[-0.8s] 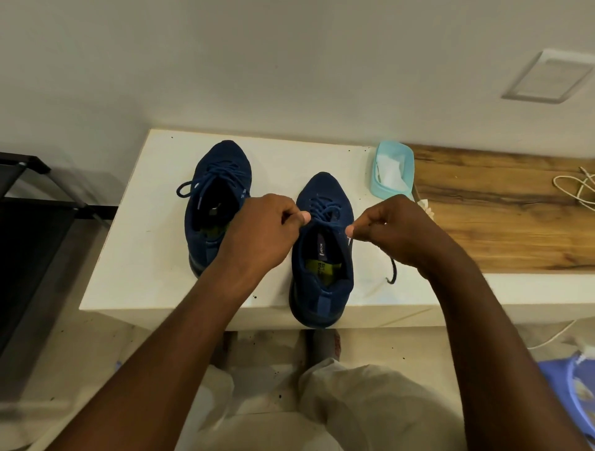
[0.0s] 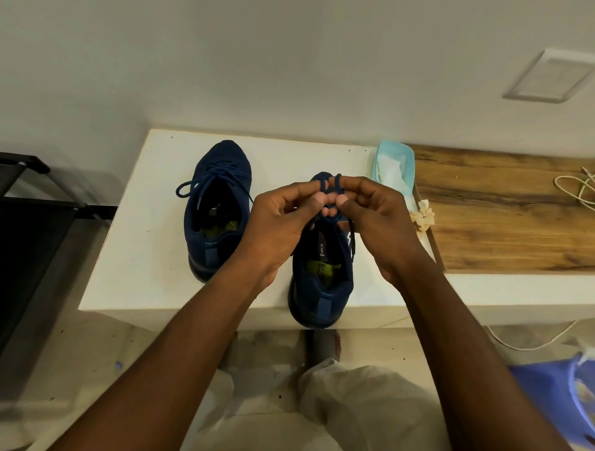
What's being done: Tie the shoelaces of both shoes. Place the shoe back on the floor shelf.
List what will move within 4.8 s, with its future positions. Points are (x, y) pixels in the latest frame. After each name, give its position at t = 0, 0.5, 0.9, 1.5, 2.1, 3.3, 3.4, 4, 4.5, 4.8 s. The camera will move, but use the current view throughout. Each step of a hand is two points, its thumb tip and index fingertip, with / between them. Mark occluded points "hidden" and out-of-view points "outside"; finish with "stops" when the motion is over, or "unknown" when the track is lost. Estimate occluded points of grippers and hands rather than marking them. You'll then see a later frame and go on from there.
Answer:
navy blue sneaker: (218, 206) (218, 206) (218, 206) (218, 206) (218, 206) (218, 206) (218, 206) (218, 206) (215, 209) (218, 226)
navy blue sneaker: (322, 251) (320, 251) (320, 251) (320, 250) (322, 250) (324, 248) (325, 247) (325, 241) (328, 234) (329, 239)
left hand: (321, 197)/(325, 183) (318, 212)/(331, 200) (317, 200)/(322, 204) (319, 213)/(319, 213) (318, 208)/(315, 202) (304, 235)/(299, 211) (299, 233)/(297, 212) (304, 222)/(289, 208) (249, 259)/(225, 222) (234, 264)/(227, 254)
right hand: (341, 199)/(332, 181) (329, 206)/(323, 196) (333, 210)/(332, 200) (335, 216)/(327, 208) (340, 209)/(329, 211) (341, 243)/(351, 210) (350, 241)/(355, 216) (335, 218)/(359, 198) (304, 297)/(314, 254) (309, 277)/(317, 269)

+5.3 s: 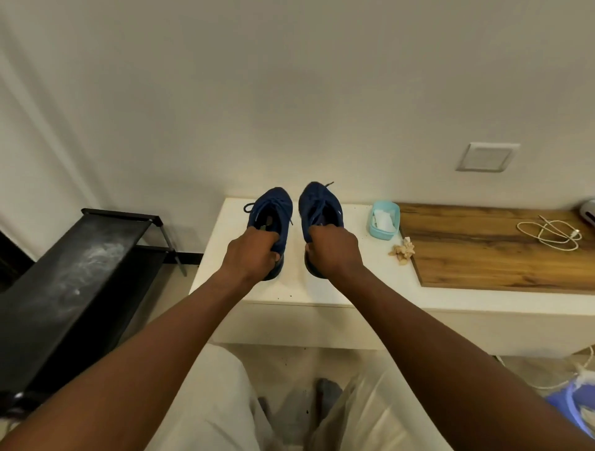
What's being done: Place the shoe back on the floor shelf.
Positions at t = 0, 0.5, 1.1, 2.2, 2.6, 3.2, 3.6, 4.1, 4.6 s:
navy blue sneaker: (270, 228) (240, 180) (160, 108) (70, 290) (86, 332) (62, 351) (54, 363) (56, 362) (62, 358)
navy blue sneaker: (321, 221) (278, 179) (212, 124) (116, 261) (114, 295) (90, 314) (83, 324) stops
left hand: (274, 251)/(273, 249) (254, 199)/(256, 200) (188, 141)/(187, 145) (122, 282)/(116, 288) (118, 328)/(116, 332) (92, 346)/(89, 349) (81, 356)/(79, 359) (92, 359)/(74, 358) (32, 355)/(36, 360)
right hand: (314, 242)/(316, 244) (274, 199)/(272, 195) (218, 153)/(214, 146) (153, 273)/(144, 269) (127, 303)/(125, 306) (99, 320)/(95, 323) (91, 332)/(87, 332) (107, 341)/(88, 334) (76, 311)/(77, 313)

